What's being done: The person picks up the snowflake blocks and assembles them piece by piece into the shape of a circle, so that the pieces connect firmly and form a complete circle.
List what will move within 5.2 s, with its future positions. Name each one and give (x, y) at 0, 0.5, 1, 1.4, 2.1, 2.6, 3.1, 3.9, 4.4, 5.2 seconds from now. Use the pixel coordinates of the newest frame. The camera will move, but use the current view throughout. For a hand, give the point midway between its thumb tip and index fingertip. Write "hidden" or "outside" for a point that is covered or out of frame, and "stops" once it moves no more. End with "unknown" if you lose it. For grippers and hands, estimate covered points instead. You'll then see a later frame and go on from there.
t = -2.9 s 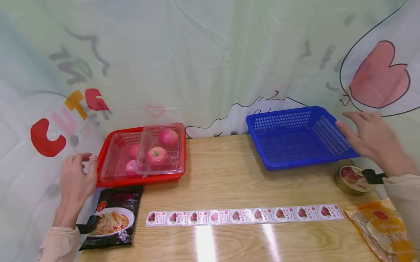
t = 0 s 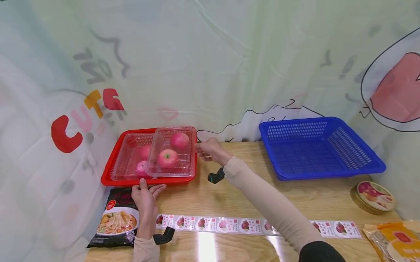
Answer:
clear plastic box with two apples: (173, 151) (172, 151) (170, 151) (170, 151) (168, 151) (169, 149) (172, 147) (188, 143) (201, 141) (221, 155)
right hand: (204, 148) (204, 149) (194, 142) (193, 146) (188, 141) (189, 138) (196, 137) (215, 137) (230, 136) (247, 156)

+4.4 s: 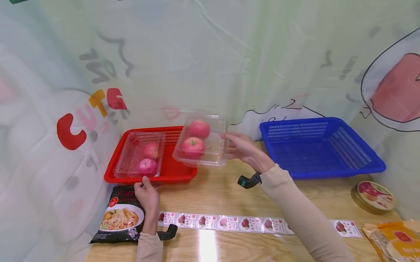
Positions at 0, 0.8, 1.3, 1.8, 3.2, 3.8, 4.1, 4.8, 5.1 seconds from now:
clear plastic box with two apples: (202, 140) (221, 154) (231, 166) (238, 169) (234, 173) stops
left hand: (156, 179) (156, 182) (157, 180) (156, 180) (157, 178) (157, 178) (157, 179) (154, 180) (156, 194)
right hand: (231, 135) (247, 155) (258, 167) (261, 171) (264, 179) (266, 182) (265, 185) (268, 185) (270, 186)

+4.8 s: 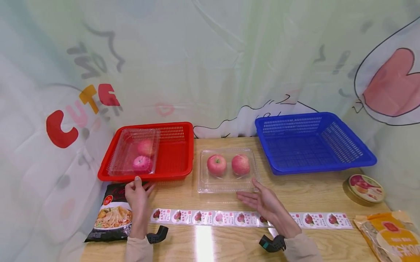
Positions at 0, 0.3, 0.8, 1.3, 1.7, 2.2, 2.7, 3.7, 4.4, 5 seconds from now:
white apple sticker: (161, 215) (161, 215) (161, 215) (161, 215) (161, 215) (163, 215) (164, 213) (164, 211) (166, 209) (166, 208)
left hand: (149, 177) (151, 191) (160, 215) (162, 219) (166, 221) (170, 222) (173, 217) (169, 214) stops
right hand: (262, 180) (264, 181) (260, 201) (234, 209) (232, 209) (235, 207) (234, 205) (225, 202) (207, 199) (183, 207)

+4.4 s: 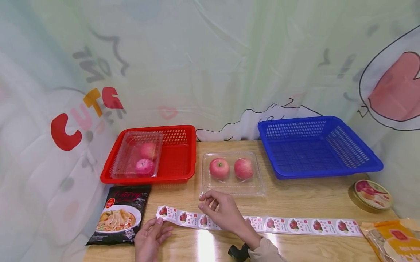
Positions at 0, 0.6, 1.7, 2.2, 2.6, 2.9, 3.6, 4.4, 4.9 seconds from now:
white apple sticker: (167, 213) (168, 211) (167, 211) (168, 211) (168, 212) (168, 211) (168, 208) (169, 207) (172, 203)
right hand: (210, 203) (185, 210) (175, 213) (177, 213) (177, 213) (177, 212) (181, 211) (182, 208) (186, 200)

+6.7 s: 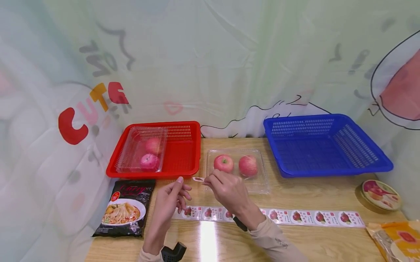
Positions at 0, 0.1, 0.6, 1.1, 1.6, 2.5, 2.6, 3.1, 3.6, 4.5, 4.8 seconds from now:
white apple sticker: (199, 179) (200, 179) (206, 176) (214, 168) (223, 166) (226, 165) (228, 165) (235, 161) (236, 161) (234, 165) (234, 165)
left hand: (196, 184) (201, 181) (212, 179) (217, 174) (225, 171) (231, 168) (233, 168) (236, 165) (236, 165) (236, 168) (235, 168)
right hand: (214, 180) (215, 181) (221, 179) (230, 175) (246, 169) (253, 166) (253, 165) (253, 164) (256, 163) (255, 166) (255, 166)

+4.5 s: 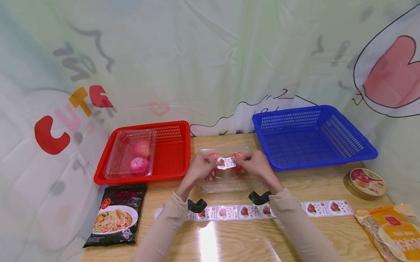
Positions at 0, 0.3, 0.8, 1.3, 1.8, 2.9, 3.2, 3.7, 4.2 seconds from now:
left hand: (227, 166) (226, 167) (227, 166) (226, 166) (228, 166) (217, 163) (211, 178) (206, 184) (209, 183)
right hand: (246, 163) (246, 163) (246, 164) (245, 163) (245, 164) (257, 162) (283, 168) (327, 165) (329, 162)

